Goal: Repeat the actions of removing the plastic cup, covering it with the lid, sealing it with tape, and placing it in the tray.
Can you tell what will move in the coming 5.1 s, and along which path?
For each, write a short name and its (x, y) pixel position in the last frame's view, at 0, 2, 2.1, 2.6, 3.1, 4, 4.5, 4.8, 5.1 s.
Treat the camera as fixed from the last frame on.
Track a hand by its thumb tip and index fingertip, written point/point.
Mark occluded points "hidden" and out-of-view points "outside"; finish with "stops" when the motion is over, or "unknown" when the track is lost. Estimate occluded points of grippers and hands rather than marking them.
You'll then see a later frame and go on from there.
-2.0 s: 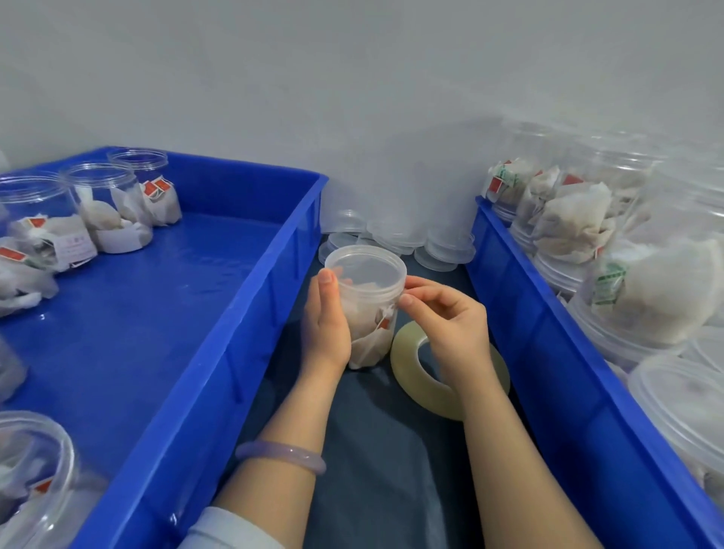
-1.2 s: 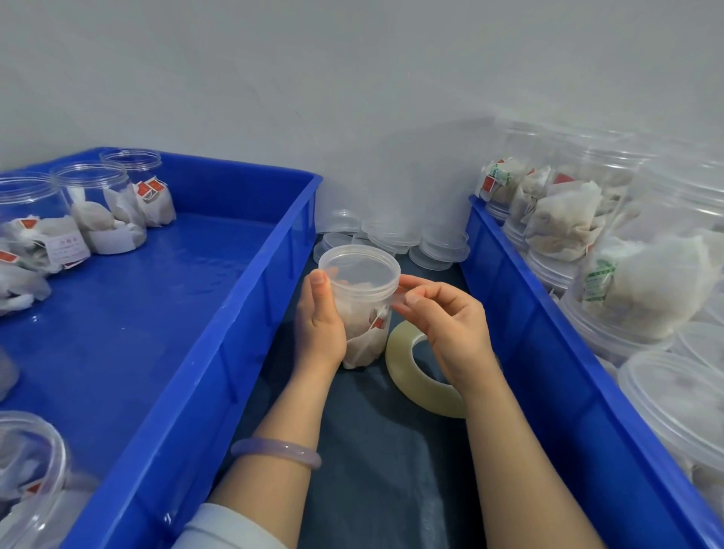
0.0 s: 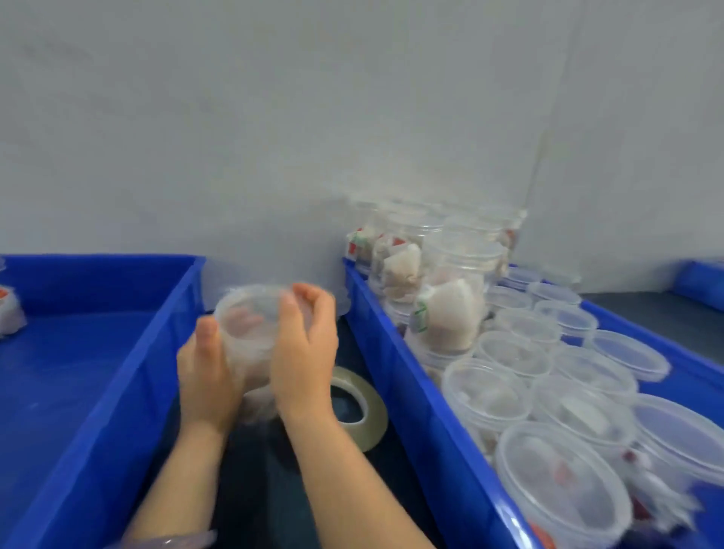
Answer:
clear plastic jar of tea bags: (251, 351) hidden hidden hidden (495, 306) stops
clear plastic jar of tea bags: outside outside outside outside (267, 283) (250, 364) (251, 370) (250, 374) (247, 376)
clear round plastic lid: hidden hidden hidden hidden hidden (306, 300) (229, 330) (223, 337) (229, 334)
left hand: (211, 308)/(248, 319) outside outside outside (264, 208)/(239, 224) (282, 357)/(203, 320) (270, 357)/(210, 321) (271, 355)/(227, 327) (257, 345)/(243, 344)
right hand: (280, 292)/(283, 280) (147, 299)/(149, 293) (174, 308)/(172, 302) (217, 336)/(212, 329) (291, 346)/(291, 341) (311, 301)/(316, 299) (243, 306)/(222, 296) (194, 354)/(193, 320) (193, 339)/(220, 315)

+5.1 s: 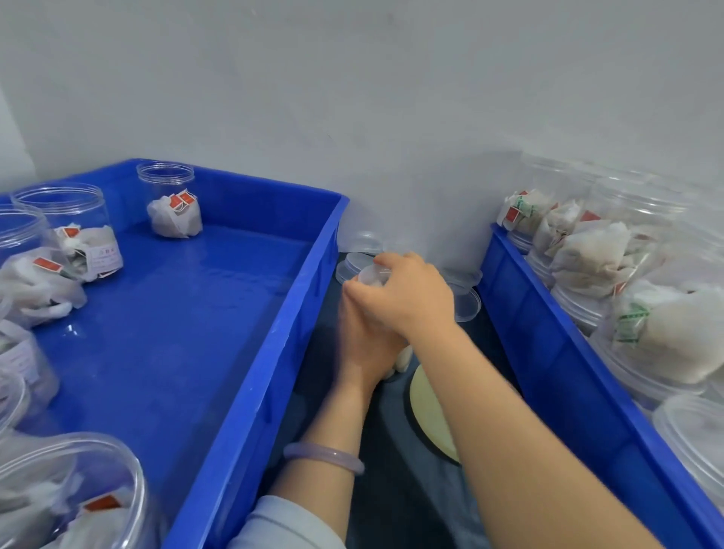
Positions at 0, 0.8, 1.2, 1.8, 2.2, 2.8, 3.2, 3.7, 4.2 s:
clear plastic jar of tea bags: (385, 328) (394, 329) (395, 318) stops
roll of clear tape: (458, 412) (458, 412) (471, 414) (485, 375) (485, 370) (484, 374) stops
clear round plastic lid: (385, 283) (395, 286) (398, 283) stops
left hand: (412, 302)/(393, 296) (431, 312)/(413, 289) (440, 322)/(349, 269) (456, 400)/(452, 344) (453, 392)/(452, 358) (444, 384)/(446, 368) (436, 381)/(442, 386) (436, 381)/(441, 382) (428, 376)/(438, 380)
right hand: (348, 279)/(370, 260) (363, 288)/(391, 250) (402, 402)/(448, 367) (455, 413)/(453, 361) (445, 403)/(452, 346) (439, 398)/(456, 344) (436, 401)/(457, 347) (432, 393)/(459, 343) (429, 395)/(456, 344)

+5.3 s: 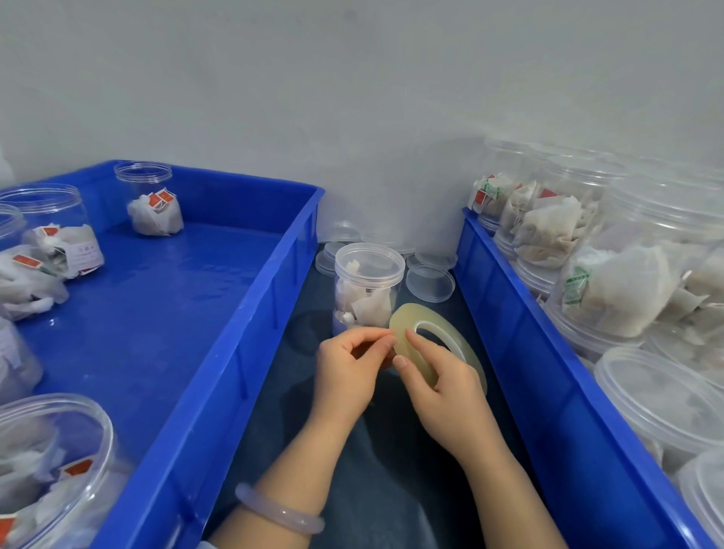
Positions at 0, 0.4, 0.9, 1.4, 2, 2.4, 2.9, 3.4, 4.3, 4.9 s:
clear plastic jar of tea bags: (366, 293) (366, 293) (369, 289) (367, 294) (367, 295) (370, 305) (370, 322) (372, 316) (372, 319) (353, 320)
roll of clear tape: (438, 352) (427, 329) (432, 287) (427, 293) (427, 296) (432, 296) (459, 328) (446, 332) (461, 334) (429, 308)
clear round plastic lid: (370, 263) (370, 263) (369, 261) (367, 263) (367, 264) (368, 263) (380, 272) (380, 269) (390, 274) (355, 275)
left hand: (388, 340)/(397, 332) (373, 317)/(384, 321) (418, 317)/(375, 242) (408, 303)/(370, 260) (398, 285)/(370, 261) (381, 279)/(363, 258) (379, 282)/(367, 256) (398, 260)/(367, 247) (380, 248)/(368, 235) (340, 240)/(349, 261)
right hand: (394, 358)/(405, 320) (402, 323)/(401, 313) (401, 286)/(405, 291) (392, 282)/(397, 286) (393, 286)/(397, 291) (383, 275)/(399, 276) (404, 286)/(406, 261) (382, 293)/(390, 266) (398, 291)/(396, 282) (379, 298)/(382, 269)

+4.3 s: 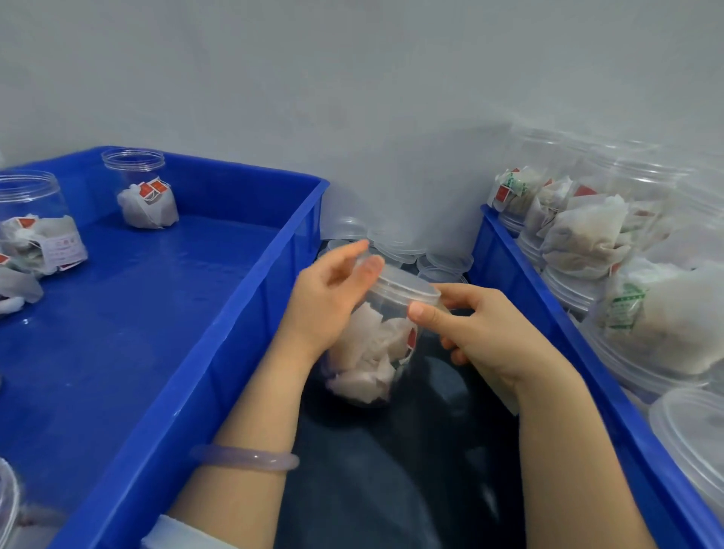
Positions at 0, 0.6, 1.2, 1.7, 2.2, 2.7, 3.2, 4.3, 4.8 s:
clear plastic jar of tea bags: (374, 336) (352, 334) (354, 347) (362, 351) (361, 318) (354, 317) (352, 316) (356, 314) (367, 323)
roll of clear tape: (480, 360) (444, 325) (452, 352) (429, 332) (425, 347) (445, 372) stops
clear round plastic lid: (397, 283) (356, 282) (367, 299) (362, 290) (356, 281) (351, 273) (352, 276) (356, 273) (373, 270)
left hand: (385, 254)/(373, 235) (339, 242)/(350, 266) (438, 351)/(407, 257) (402, 338)/(404, 296) (385, 284)/(381, 260) (340, 236)/(326, 226) (312, 267)/(338, 270) (325, 268)/(343, 272) (339, 247)/(362, 254)
right hand: (406, 308)/(403, 295) (382, 315)/(387, 277) (379, 339)/(386, 289) (399, 348)/(398, 297) (408, 373)/(402, 308) (377, 315)/(405, 278) (395, 304)/(389, 291) (396, 291)/(394, 284) (398, 249)/(369, 269)

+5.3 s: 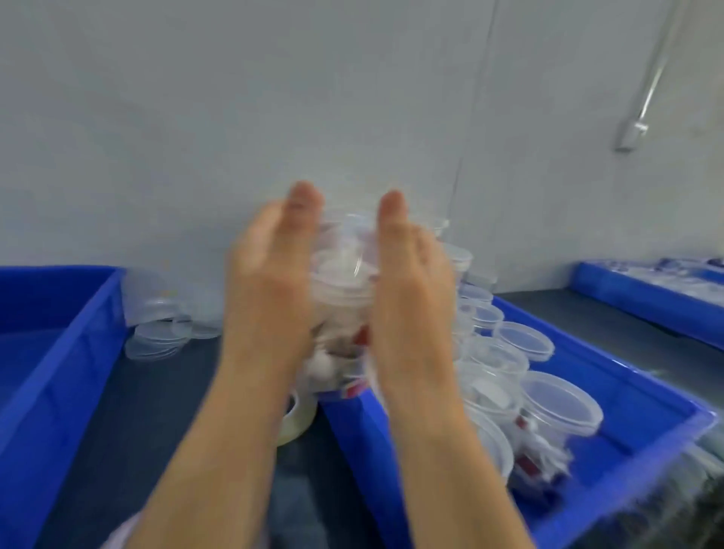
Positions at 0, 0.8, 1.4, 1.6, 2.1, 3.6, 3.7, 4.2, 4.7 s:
clear plastic jar of tea bags: (343, 311) (459, 267) (443, 243) (437, 243) hidden hidden hidden hidden hidden
clear plastic jar of tea bags: outside outside outside outside outside outside (103, 201) (149, 358) (173, 367)
clear round plastic lid: (345, 243) (462, 242) (446, 233) hidden hidden hidden hidden hidden hidden
left hand: (318, 174)/(337, 191) (454, 234)/(446, 239) (439, 244)/(417, 236) (434, 234)/(418, 238) (274, 187)/(284, 189) outside/(23, 180) (101, 180)/(126, 179) (195, 342)/(199, 329) (214, 366)/(146, 332)
right hand: (381, 185)/(354, 217) (480, 230)/(463, 246) (438, 224)/(444, 249) (441, 220)/(435, 239) (278, 198)/(286, 207) (118, 293)/(135, 278) (201, 315)/(217, 306) (230, 340)/(252, 324) (237, 354)/(238, 349)

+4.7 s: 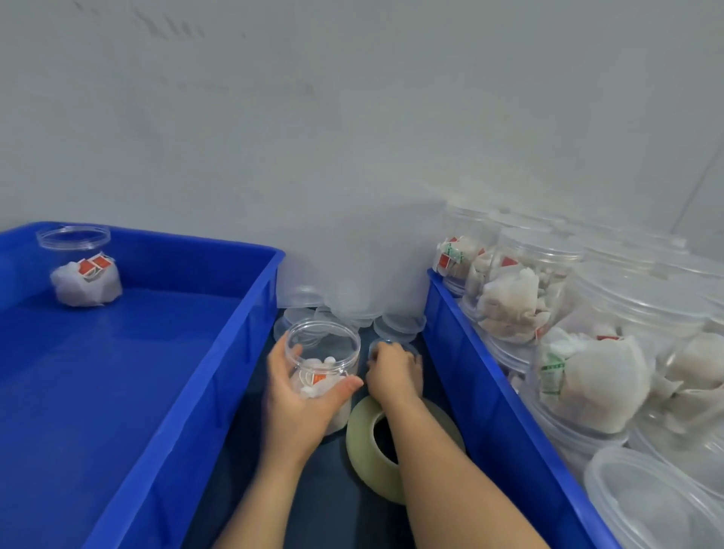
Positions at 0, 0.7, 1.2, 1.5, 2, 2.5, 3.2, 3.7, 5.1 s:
clear plastic jar of tea bags: (322, 376) (312, 419) (306, 428) (307, 425) (315, 425) (314, 420) (299, 429) (289, 438) (294, 437)
clear round plastic lid: (393, 352) (315, 361) (329, 336) (311, 365) (314, 365) (312, 369) (304, 372) (316, 366) (299, 383)
left hand: (362, 384)/(300, 327) (350, 403)/(312, 345) (293, 361)/(311, 347) (270, 358)/(314, 350) (267, 361)/(311, 354) (261, 362)/(307, 353) (253, 358)/(306, 359) (261, 358)/(312, 353) (249, 370)/(303, 365)
right hand: (374, 362)/(375, 355) (345, 330)/(317, 311) (307, 338)/(340, 288) (276, 369)/(301, 330) (280, 377)/(297, 335) (281, 392)/(290, 342) (265, 400)/(297, 343) (308, 382)/(299, 318) (261, 387)/(317, 333)

